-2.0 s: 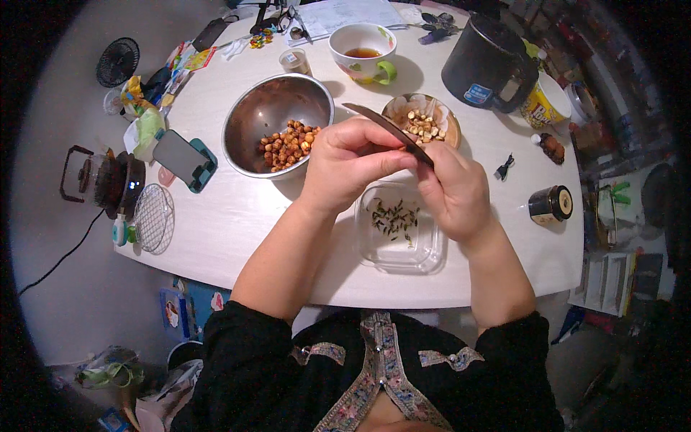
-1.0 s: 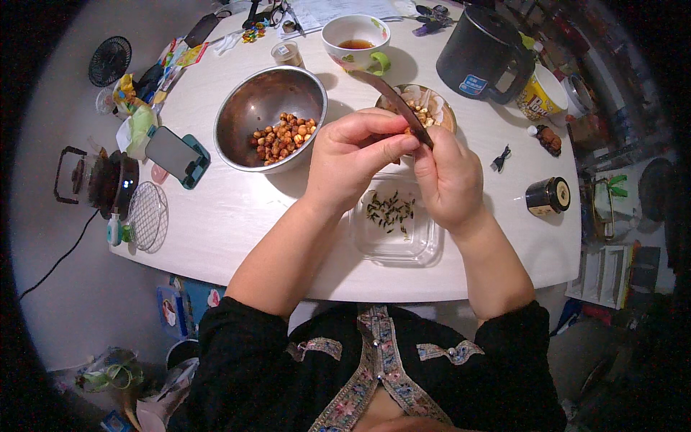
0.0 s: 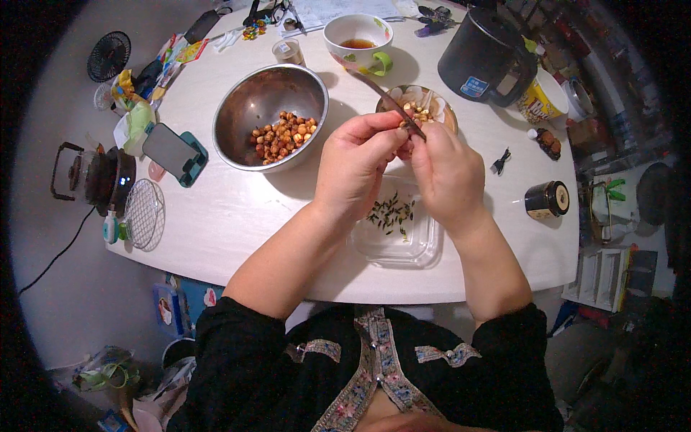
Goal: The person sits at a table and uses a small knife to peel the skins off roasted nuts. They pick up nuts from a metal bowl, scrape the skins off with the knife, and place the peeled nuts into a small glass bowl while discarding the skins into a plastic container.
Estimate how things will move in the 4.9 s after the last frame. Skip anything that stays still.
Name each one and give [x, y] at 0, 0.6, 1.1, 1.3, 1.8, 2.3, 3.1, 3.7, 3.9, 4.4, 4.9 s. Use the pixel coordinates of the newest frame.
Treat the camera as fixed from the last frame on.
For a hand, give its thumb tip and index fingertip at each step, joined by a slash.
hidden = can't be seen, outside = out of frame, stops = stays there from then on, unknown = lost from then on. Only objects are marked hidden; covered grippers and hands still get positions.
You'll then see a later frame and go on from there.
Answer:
small curved knife: [402, 113] [444, 102] [445, 103] [446, 102] [437, 109] [436, 109] [446, 100] [471, 91] [475, 93] [466, 89] [456, 92]
brown nut with green core: [404, 125] [411, 129] [416, 134] [421, 133] [415, 136] [412, 139] [416, 146] hidden hidden hidden hidden
left hand: [397, 131]/[405, 114] [402, 128]/[411, 120] [410, 135]/[415, 126] [414, 142]/[415, 127] [403, 145]/[408, 130] [402, 144]/[405, 131] [404, 137]/[408, 132] [399, 197]/[406, 194] [402, 191]/[402, 191] [403, 192]/[403, 187] [401, 205]/[407, 195]
right hand: [414, 141]/[418, 132] [420, 136]/[423, 128] [423, 137]/[423, 132] [424, 138]/[426, 131] [417, 145]/[421, 139] [412, 147]/[417, 140] [421, 139]/[424, 136] [451, 119]/[449, 109] [451, 118]/[449, 108] [443, 120]/[443, 111] [438, 123]/[440, 119]

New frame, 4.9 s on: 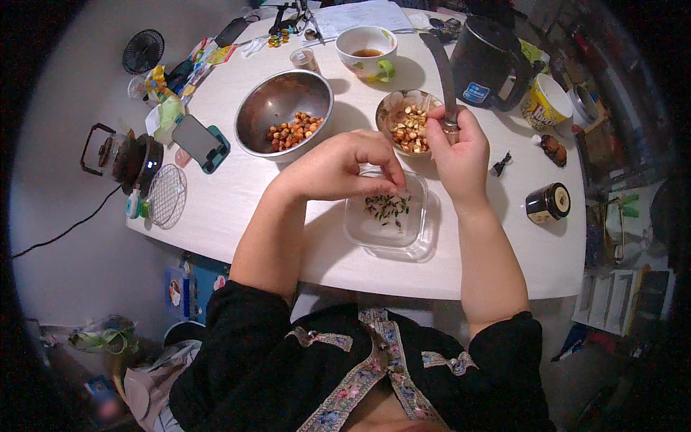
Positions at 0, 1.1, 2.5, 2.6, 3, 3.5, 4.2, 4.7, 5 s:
small curved knife: [448, 93] [446, 93] [427, 95] [426, 95] [429, 94] [434, 96] [435, 103] [400, 106] [399, 111]
handful of brown nuts: [296, 126] [296, 126] [289, 117] [288, 116] [265, 77] [370, 115] [379, 141] hidden hidden
orange-brown nut: hidden hidden hidden hidden hidden hidden [408, 133] [394, 120] [393, 121]
left hand: [392, 193]/[397, 184] [400, 192]/[406, 175] [298, 108]/[302, 98] [298, 106]/[301, 98] [255, 50]/[266, 48] [364, 86]/[377, 92] [405, 140]/[414, 124] [383, 123]/[392, 114] [384, 123]/[392, 118]
right hand: [431, 122]/[434, 119] [430, 122]/[433, 118] [421, 124]/[426, 121] [421, 125]/[426, 122] [422, 124]/[426, 120] [416, 128]/[422, 116] [418, 130]/[410, 136] [410, 141]/[404, 134] [409, 142]/[405, 133]

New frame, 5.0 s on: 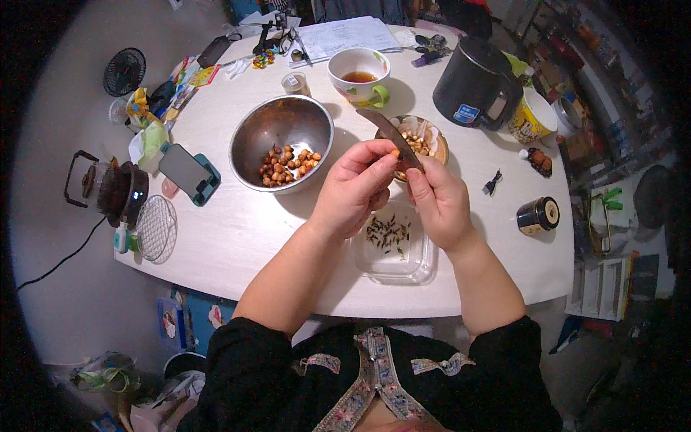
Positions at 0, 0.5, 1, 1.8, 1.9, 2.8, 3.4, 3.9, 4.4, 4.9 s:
small curved knife: [401, 143] [400, 144] [400, 142] [398, 143] [398, 142] [405, 142] [389, 142] [397, 137] [431, 128] [428, 131]
left hand: [386, 156]/[393, 150] [393, 164]/[400, 157] [397, 169]/[399, 157] [392, 163]/[395, 153] [391, 163]/[394, 153] [403, 165]/[401, 156] [396, 160]/[398, 149] [397, 160]/[399, 149] [387, 153]/[393, 143] [398, 161]/[413, 149]
right hand: [411, 174]/[406, 165] [409, 174]/[407, 163] [408, 172]/[407, 162] [410, 176]/[405, 160] [410, 176]/[404, 161] [411, 172]/[410, 155] [406, 171]/[406, 151] [409, 170]/[409, 154] [424, 165]/[417, 155] [402, 172]/[406, 158]

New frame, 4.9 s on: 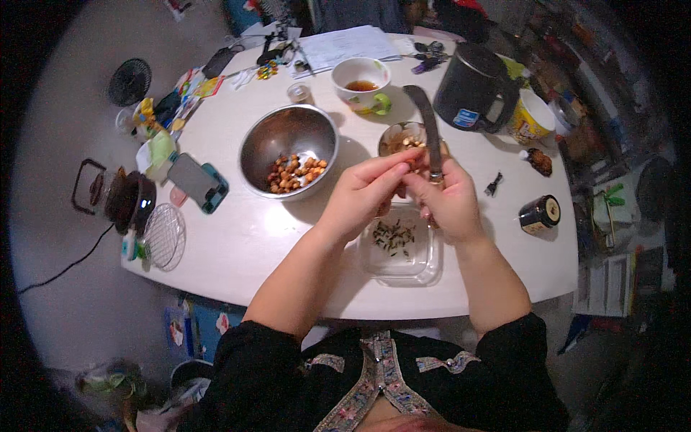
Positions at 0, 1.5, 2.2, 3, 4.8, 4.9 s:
small curved knife: [432, 136] [435, 138] [427, 145] [395, 157] stops
left hand: [404, 166]/[419, 154] [368, 184]/[371, 176] [410, 180]/[415, 161] [393, 179]/[392, 163] [398, 191]/[400, 178] [400, 190]/[401, 174]
right hand: [409, 176]/[412, 163] [424, 170]/[423, 162] [428, 171]/[414, 173] [413, 186]/[407, 176] [409, 192]/[415, 188] [410, 191]/[416, 185]

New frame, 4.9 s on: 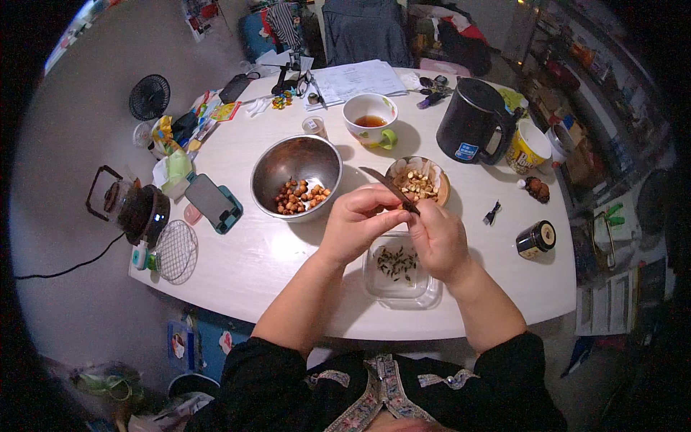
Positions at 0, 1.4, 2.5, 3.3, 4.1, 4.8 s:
small curved knife: [398, 193] [394, 182] [399, 174] [429, 172] [442, 166] [430, 171]
orange-brown nut: [401, 207] [401, 194] [406, 192] [406, 190] [411, 196] [412, 200]
left hand: [401, 219]/[402, 205] [400, 201]/[407, 189] [397, 200]/[402, 188] [396, 190]/[413, 183] [400, 199]/[406, 183] [405, 205]/[405, 189]
right hand: [410, 220]/[415, 215] [409, 209]/[412, 202] [411, 200]/[415, 198] [414, 202]/[420, 185] [423, 198]/[428, 181] [415, 205]/[419, 199]

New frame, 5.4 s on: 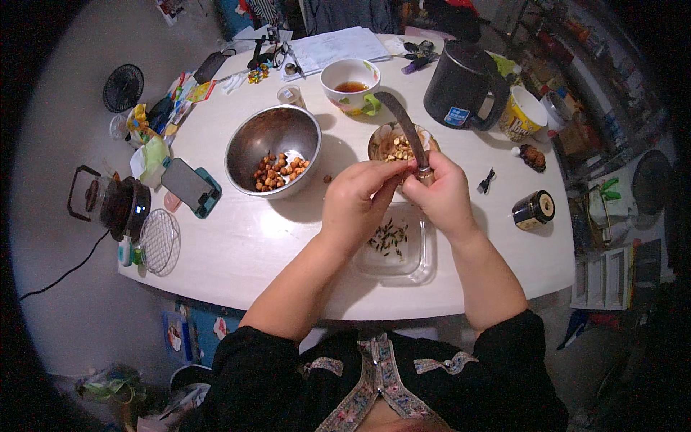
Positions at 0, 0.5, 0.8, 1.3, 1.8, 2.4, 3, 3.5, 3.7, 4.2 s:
small curved knife: [413, 138] [416, 139] [415, 141] [414, 139] [413, 142] [412, 145] [409, 147] [388, 172] stops
orange-brown nut: [400, 173] [400, 176] [400, 175] [400, 175] [399, 179] [400, 179] [398, 187] hidden hidden hidden
left hand: [401, 180]/[406, 164] [392, 176]/[398, 163] [391, 173]/[395, 161] [393, 175]/[395, 162] [390, 176]/[394, 167] [392, 180]/[396, 171] [390, 182]/[395, 176] [383, 164]/[389, 150] [380, 165]/[388, 152] [371, 162]/[376, 148]
right hand: [405, 178]/[404, 167] [406, 180]/[410, 172] [407, 180]/[409, 176] [406, 175]/[408, 173] [406, 179]/[407, 178] [403, 184]/[407, 180] [405, 189]/[406, 183] [391, 212]/[390, 207] [393, 214]/[392, 208] [392, 219]/[391, 205]

